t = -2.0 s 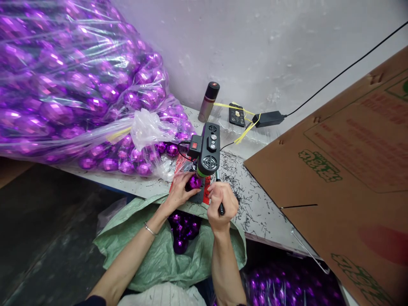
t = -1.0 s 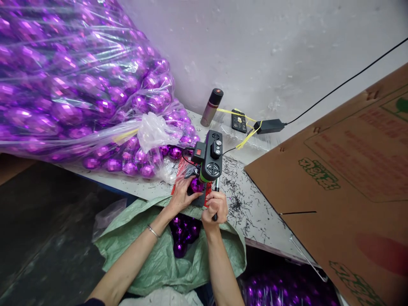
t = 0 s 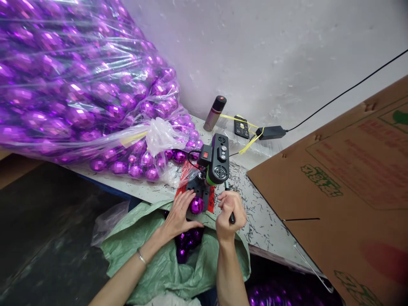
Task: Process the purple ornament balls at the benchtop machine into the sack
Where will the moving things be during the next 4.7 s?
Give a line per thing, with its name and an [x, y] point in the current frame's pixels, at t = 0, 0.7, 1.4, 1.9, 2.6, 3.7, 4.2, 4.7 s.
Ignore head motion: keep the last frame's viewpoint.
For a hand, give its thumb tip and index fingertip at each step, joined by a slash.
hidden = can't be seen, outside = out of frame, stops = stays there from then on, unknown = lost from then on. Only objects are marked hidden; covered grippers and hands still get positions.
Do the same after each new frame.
purple ornament ball: [180, 156] [182, 156] [191, 185] [201, 187] [201, 190] [202, 190] [199, 219] hidden
drill press lever with black handle: [231, 216] [227, 217] [237, 209] [235, 212] [221, 218] [218, 218] [230, 215] [226, 216]
left hand: [201, 219]/[196, 191] [187, 161]/[182, 151] [194, 186]/[190, 176] [202, 193]/[197, 179] [201, 195]/[199, 183] [201, 195]/[199, 183] [200, 224]/[199, 202] [175, 152]/[177, 152]
right hand: [229, 198]/[219, 209] [226, 200]/[216, 211] [232, 190]/[222, 204] [230, 194]/[221, 205] [220, 205]/[210, 210] [219, 207]/[209, 210] [228, 197]/[218, 207] [224, 200]/[215, 209]

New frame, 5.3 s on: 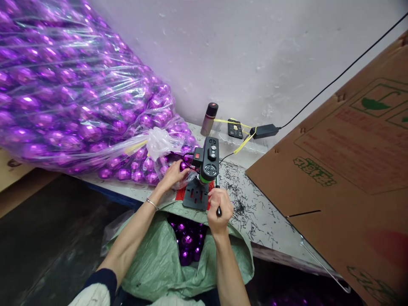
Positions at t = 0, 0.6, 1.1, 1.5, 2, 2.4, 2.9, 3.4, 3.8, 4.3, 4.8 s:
purple ornament ball: [184, 167] [183, 184] [191, 188] [196, 189] stops
drill press lever with black handle: [219, 210] [221, 209] [220, 208] [226, 202] [225, 203] [218, 210] [215, 214] [215, 214] [215, 214] [211, 213] [209, 213]
left hand: [188, 169]/[184, 162] [182, 182]/[184, 178] [195, 191]/[190, 181] [198, 194]/[194, 183] [201, 194]/[196, 181] stops
right hand: [216, 195]/[207, 204] [217, 193]/[209, 202] [217, 194]/[208, 202] [220, 187]/[212, 198] [219, 186]/[212, 197] [215, 196]/[207, 202] [213, 202]/[205, 205] [213, 204]/[205, 206] [214, 203]/[205, 206] [209, 204]/[203, 207] [207, 204]/[202, 206]

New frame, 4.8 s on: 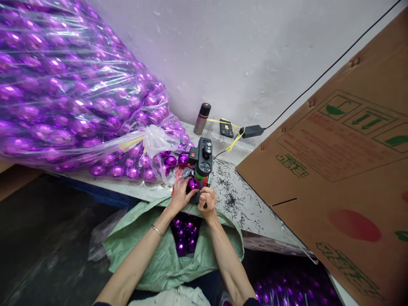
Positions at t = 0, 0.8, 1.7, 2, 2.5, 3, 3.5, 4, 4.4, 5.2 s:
purple ornament ball: [193, 184] [193, 201] hidden hidden hidden hidden hidden hidden hidden hidden
purple ornament ball: [171, 162] [171, 162] [172, 157] [164, 172] [182, 185] [192, 184] [194, 185] stops
drill press lever with black handle: [205, 204] [220, 194] [216, 198] [216, 198] [216, 198] [215, 200] [215, 201] [211, 203] [211, 204] [221, 194]
left hand: [196, 188]/[192, 178] [196, 210]/[192, 193] [176, 162]/[171, 152] [165, 173]/[163, 164] [186, 184]/[182, 175] [196, 190]/[190, 177] [197, 189]/[193, 177] stops
right hand: [203, 196]/[199, 198] [216, 179]/[209, 190] [213, 185]/[206, 193] [213, 186]/[206, 193] [212, 186]/[206, 194] [211, 187]/[205, 193] [211, 189]/[204, 195] [209, 193]/[203, 196] [209, 195]/[202, 197] [216, 181]/[209, 189]

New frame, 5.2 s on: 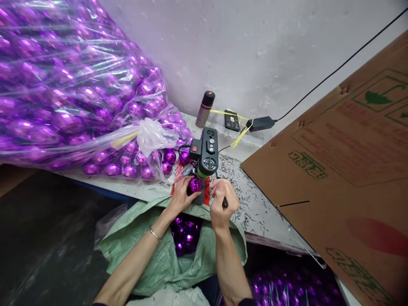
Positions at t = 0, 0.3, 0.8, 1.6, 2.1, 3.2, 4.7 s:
purple ornament ball: [195, 185] [196, 208] hidden hidden hidden hidden hidden
purple ornament ball: [168, 168] [168, 168] [166, 167] [175, 187] [182, 183] [193, 182] [195, 183]
drill press lever with black handle: [224, 201] [220, 206] [218, 206] [218, 207] [218, 207] [219, 207] [214, 210]
left hand: [198, 191]/[194, 178] [190, 206]/[187, 188] [173, 171]/[170, 159] [171, 182]/[175, 184] [181, 181]/[180, 174] [196, 191]/[191, 176] [199, 191]/[194, 177]
right hand: [219, 186]/[210, 195] [216, 190]/[207, 198] [214, 191]/[206, 201] [215, 192]/[207, 201] [214, 192]/[206, 201] [215, 192]/[207, 200] [211, 198]/[203, 201]

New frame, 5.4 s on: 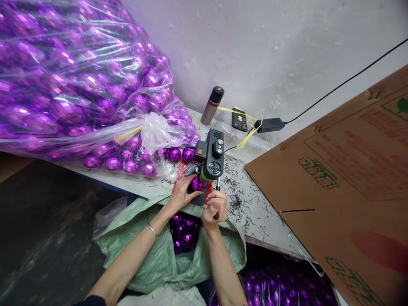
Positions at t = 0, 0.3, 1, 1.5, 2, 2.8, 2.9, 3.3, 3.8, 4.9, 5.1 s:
purple ornament ball: [198, 184] [199, 184] [188, 226] hidden hidden hidden hidden hidden hidden hidden hidden
purple ornament ball: [175, 155] [175, 155] [175, 155] [174, 152] [171, 163] [191, 181] [194, 182] [197, 183] stops
drill press lever with black handle: [216, 213] [216, 214] [225, 210] [222, 211] [222, 211] [223, 211] [223, 211] [223, 211] [217, 213] [213, 211] [228, 208]
left hand: [200, 191]/[197, 176] [200, 190]/[197, 176] [191, 232]/[191, 207] [180, 152]/[178, 147] [172, 160]/[173, 154] [195, 186]/[190, 173] [197, 188]/[193, 174] [202, 190]/[196, 175] stops
right hand: [216, 203]/[206, 205] [214, 203]/[205, 205] [224, 193]/[212, 202] [221, 195]/[210, 204] [221, 195]/[211, 204] [221, 195]/[211, 203] [221, 194]/[212, 203] [220, 195]/[211, 203] [215, 201]/[206, 204] [214, 202]/[205, 205] [223, 193]/[213, 202]

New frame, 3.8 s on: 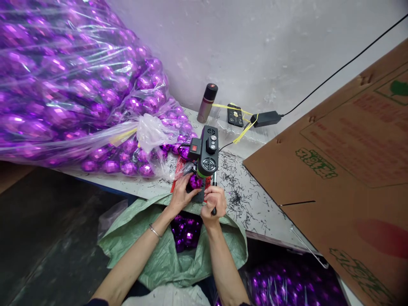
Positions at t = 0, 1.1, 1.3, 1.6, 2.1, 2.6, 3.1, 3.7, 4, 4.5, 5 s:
purple ornament ball: [196, 182] [196, 181] [195, 182] [190, 210] hidden hidden hidden hidden hidden hidden hidden
purple ornament ball: [185, 152] [185, 152] [185, 152] [185, 152] [185, 152] [171, 171] [188, 179] [195, 182] stops
drill press lever with black handle: [214, 209] [210, 208] [224, 204] [220, 207] [217, 207] [222, 204] [223, 203] [221, 206] [213, 209] [213, 209] [209, 209]
left hand: [200, 188]/[194, 174] [200, 187]/[195, 174] [200, 189]/[194, 175] [191, 208]/[185, 184] [188, 160]/[189, 150] [171, 170]/[170, 161] [192, 183]/[185, 172] [198, 189]/[192, 175] stops
right hand: [211, 197]/[203, 201] [211, 198]/[202, 202] [219, 189]/[209, 198] [217, 190]/[208, 200] [216, 191]/[205, 200] [219, 187]/[209, 198] [219, 186]/[210, 197] [216, 189]/[208, 198] [211, 197]/[203, 200] stops

